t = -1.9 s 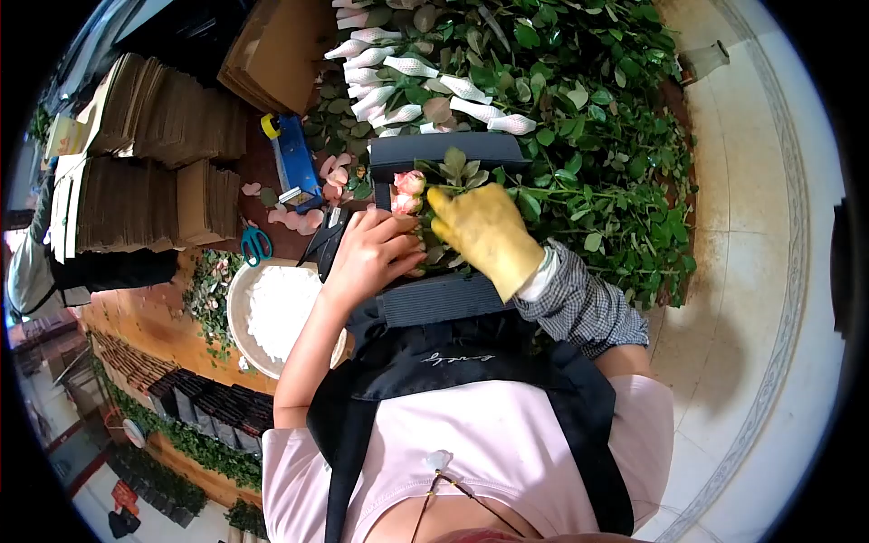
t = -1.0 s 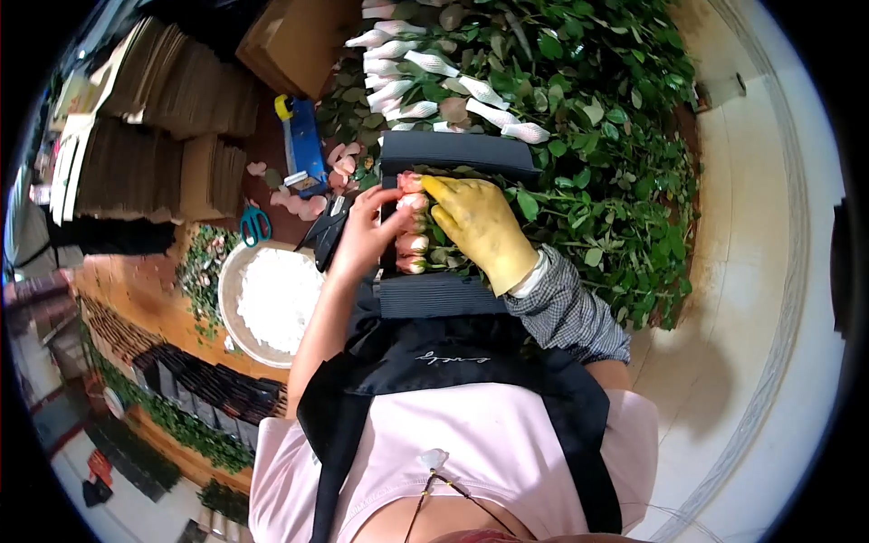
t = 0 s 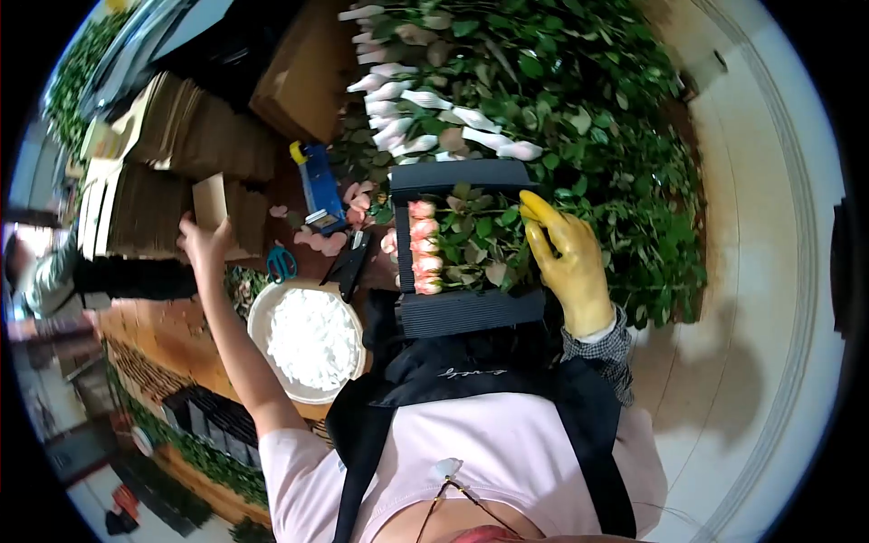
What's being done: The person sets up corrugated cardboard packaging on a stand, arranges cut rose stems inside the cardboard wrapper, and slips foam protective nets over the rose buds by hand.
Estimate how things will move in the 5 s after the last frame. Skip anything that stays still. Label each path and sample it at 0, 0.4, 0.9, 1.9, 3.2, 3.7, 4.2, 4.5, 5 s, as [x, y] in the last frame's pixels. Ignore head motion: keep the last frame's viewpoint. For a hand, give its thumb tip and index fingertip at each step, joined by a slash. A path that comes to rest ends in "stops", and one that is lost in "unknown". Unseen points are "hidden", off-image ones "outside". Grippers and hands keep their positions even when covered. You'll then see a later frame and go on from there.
small cardboard divider: [209, 202] [429, 242] [432, 246] [432, 246] [438, 219] hidden hidden hidden hidden
left hand: [221, 219]/[184, 214] [413, 255]/[387, 211] [442, 276]/[440, 222] [440, 268]/[442, 222] [435, 281]/[442, 231] [429, 281]/[409, 228] [430, 281]/[419, 259] [407, 304]/[399, 270] [354, 287]/[343, 274]
right hand: [531, 224]/[527, 194] [446, 237]/[445, 237] [446, 234]/[452, 230] [464, 382]/[446, 369] [455, 185]/[449, 153] [481, 252]/[466, 234] [527, 253]/[514, 211] [454, 279]/[427, 254] [448, 279]/[426, 265]

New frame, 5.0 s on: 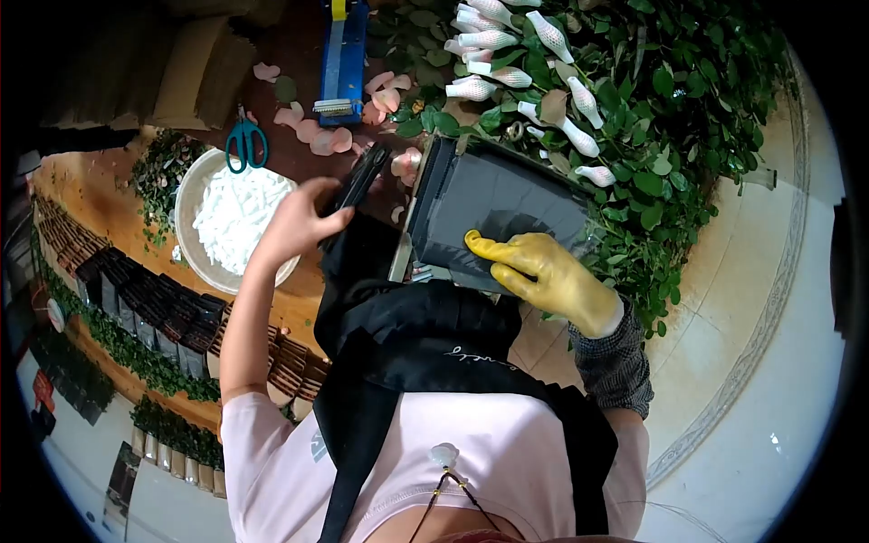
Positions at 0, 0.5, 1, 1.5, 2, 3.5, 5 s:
black stapler: [357, 186] [408, 248] [370, 271] [390, 243] [408, 183] [553, 280] [368, 172]
left hand: [347, 215]/[332, 186] [380, 280]/[394, 222] [330, 292]/[334, 253] [338, 247]/[354, 222] [404, 188]/[414, 192] [500, 266]/[518, 259] [371, 206]/[329, 155]
right hand: [493, 272]/[474, 243] [494, 271]/[478, 247] [492, 269]/[470, 239] [496, 270]/[473, 239] [494, 265]/[471, 238] [550, 315]/[547, 301] [331, 42]/[360, 32]

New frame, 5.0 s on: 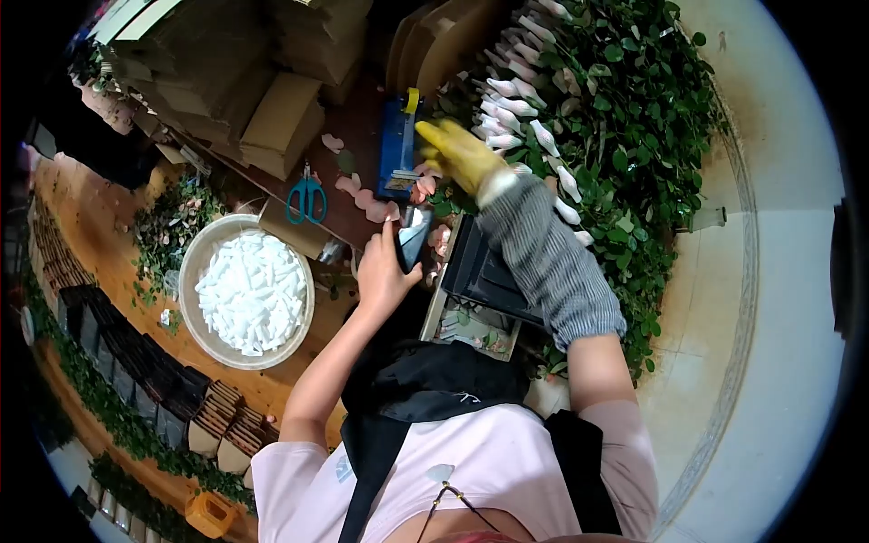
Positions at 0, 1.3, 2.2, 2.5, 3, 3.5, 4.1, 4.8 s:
rose bouquet in black corrugated wrapper: [489, 269] [489, 269] [489, 269] [489, 269] [489, 269] [489, 269] [490, 264] [636, 334]
strip of clear tape: hidden hidden [384, 239] [536, 274] [599, 315] [607, 318] hidden hidden
left hand: [414, 266]/[387, 218] [357, 260]/[355, 245] [410, 206]/[404, 221] [523, 204]/[523, 204] [590, 288]/[623, 260] [588, 309]/[589, 307] [552, 279]/[565, 265] [630, 417]/[636, 412]
right hand: [421, 126]/[427, 125] [501, 251]/[522, 275] [386, 281]/[381, 284] [549, 335]/[534, 345] [600, 340]/[585, 350] [615, 342]/[602, 344] [519, 331]/[513, 328] [638, 356]/[612, 317]

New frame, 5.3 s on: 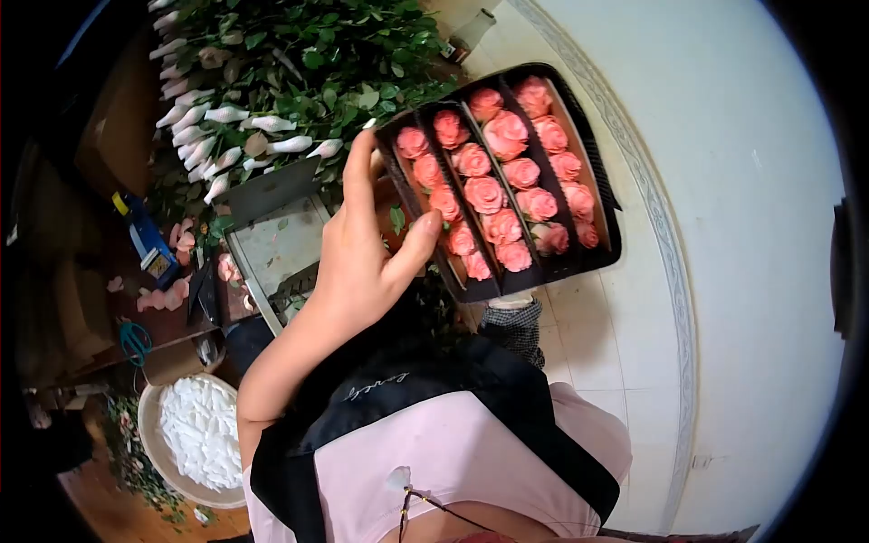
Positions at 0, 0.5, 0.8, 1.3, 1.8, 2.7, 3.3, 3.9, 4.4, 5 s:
rose bouquet in black corrugated wrapper: [500, 183] [487, 209] [406, 226] [194, 404] outside hidden hidden hidden hidden hidden
brown corrugated cardboard wrapper: hidden hidden hidden hidden hidden hidden hidden hidden [150, 426] [181, 452]
left hand: [428, 217]/[366, 129] [346, 247]/[327, 189] [401, 355]/[326, 213] [376, 483]/[280, 534] outside outside [135, 392]/[144, 394] [175, 317]/[178, 316] [163, 479]/[180, 485] [250, 478]/[225, 452]
right hand: [540, 160]/[486, 128] [477, 115]/[429, 90] [312, 94]/[276, 83] unknown

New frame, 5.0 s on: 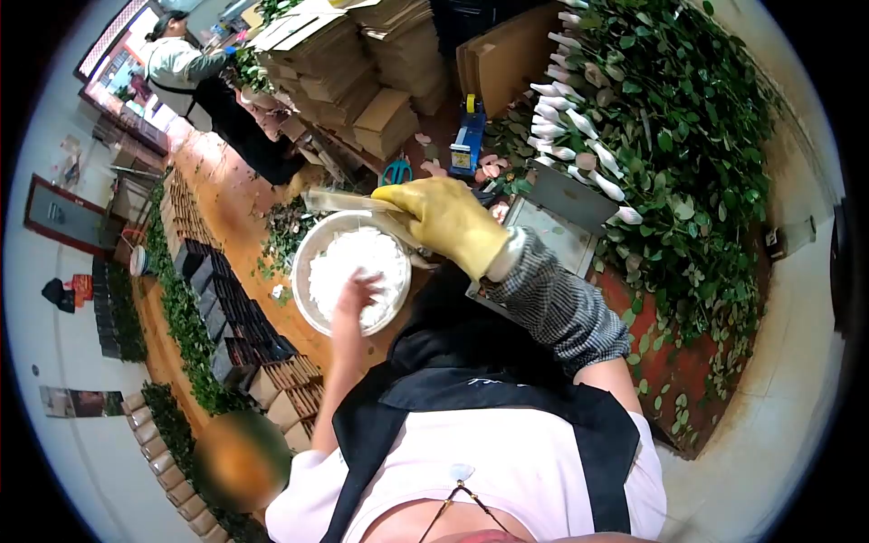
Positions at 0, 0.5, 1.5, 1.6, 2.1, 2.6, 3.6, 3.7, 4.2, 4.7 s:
brown corrugated cardboard wrapper: [356, 206] [383, 264] [556, 223] [553, 225] [548, 223] [550, 255] [557, 242] [555, 232] [557, 246] [553, 246]
small cardboard divider: [382, 111] [382, 111] [382, 111] [382, 111] [382, 111] [382, 111] [382, 111] [382, 111] [386, 109] [419, 142]
left hand: [351, 283]/[362, 263] [293, 260]/[300, 228] [536, 242]/[547, 230] [534, 253]/[550, 232] [530, 266]/[547, 233] [527, 266]/[547, 224] [530, 261]/[547, 223] [522, 248]/[536, 227] [392, 129]/[369, 116] [423, 169]/[410, 120]
right hand: [397, 212]/[382, 195] [451, 262]/[437, 233] [578, 229]/[574, 211] [580, 228]/[576, 209] [572, 222]/[573, 210] [570, 200]/[570, 202] [599, 231]/[584, 197] [560, 254]/[565, 214] [555, 279]/[561, 226] [555, 282]/[557, 226]

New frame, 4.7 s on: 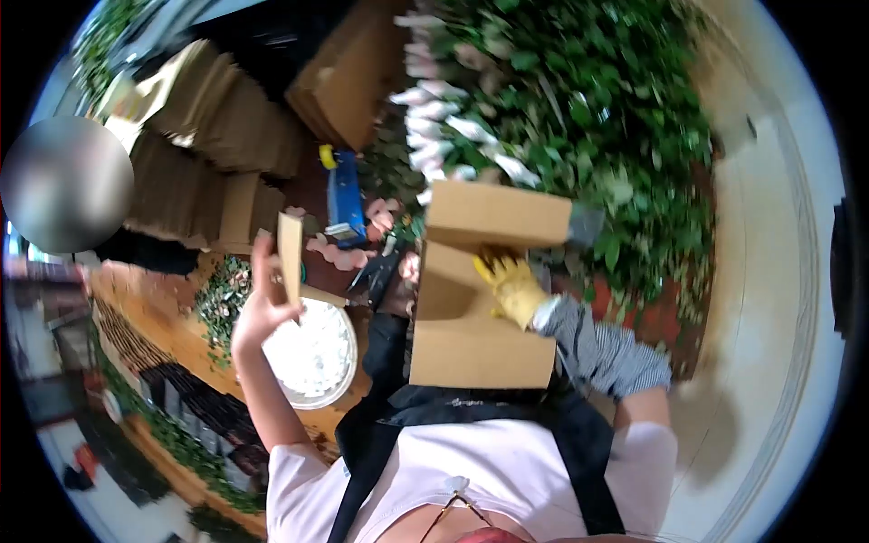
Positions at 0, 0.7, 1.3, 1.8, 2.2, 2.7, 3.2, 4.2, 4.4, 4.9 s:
small cardboard divider: [289, 261] [457, 280] [453, 276] [458, 274] [462, 267] stops
rose stem with white foam net: hidden hidden hidden [664, 192] [524, 307] [514, 307] [511, 313] hidden hidden hidden
rose stem with white foam net: hidden hidden hidden hidden hidden [585, 190] [676, 146] [530, 309] [530, 306] [532, 299]
bunch of roses with white foam nets: hidden hidden hidden hidden hidden hidden [676, 156] [598, 306] [626, 219] [692, 193]
left hand: [309, 308]/[266, 235] [446, 282]/[440, 280] [457, 294]/[451, 292] [459, 293]/[454, 288] [460, 310]/[459, 296] [454, 313]/[454, 296] [456, 311]/[456, 296] [446, 301]/[456, 284] stops
right hand: [497, 314]/[479, 258] [478, 293]/[465, 267] [612, 250]/[613, 213] [719, 248]/[720, 230] [549, 324]/[553, 307] [613, 189]/[616, 182] [688, 196]/[700, 171] [627, 305]/[621, 305] [654, 250]/[659, 238] [702, 233]/[713, 222]

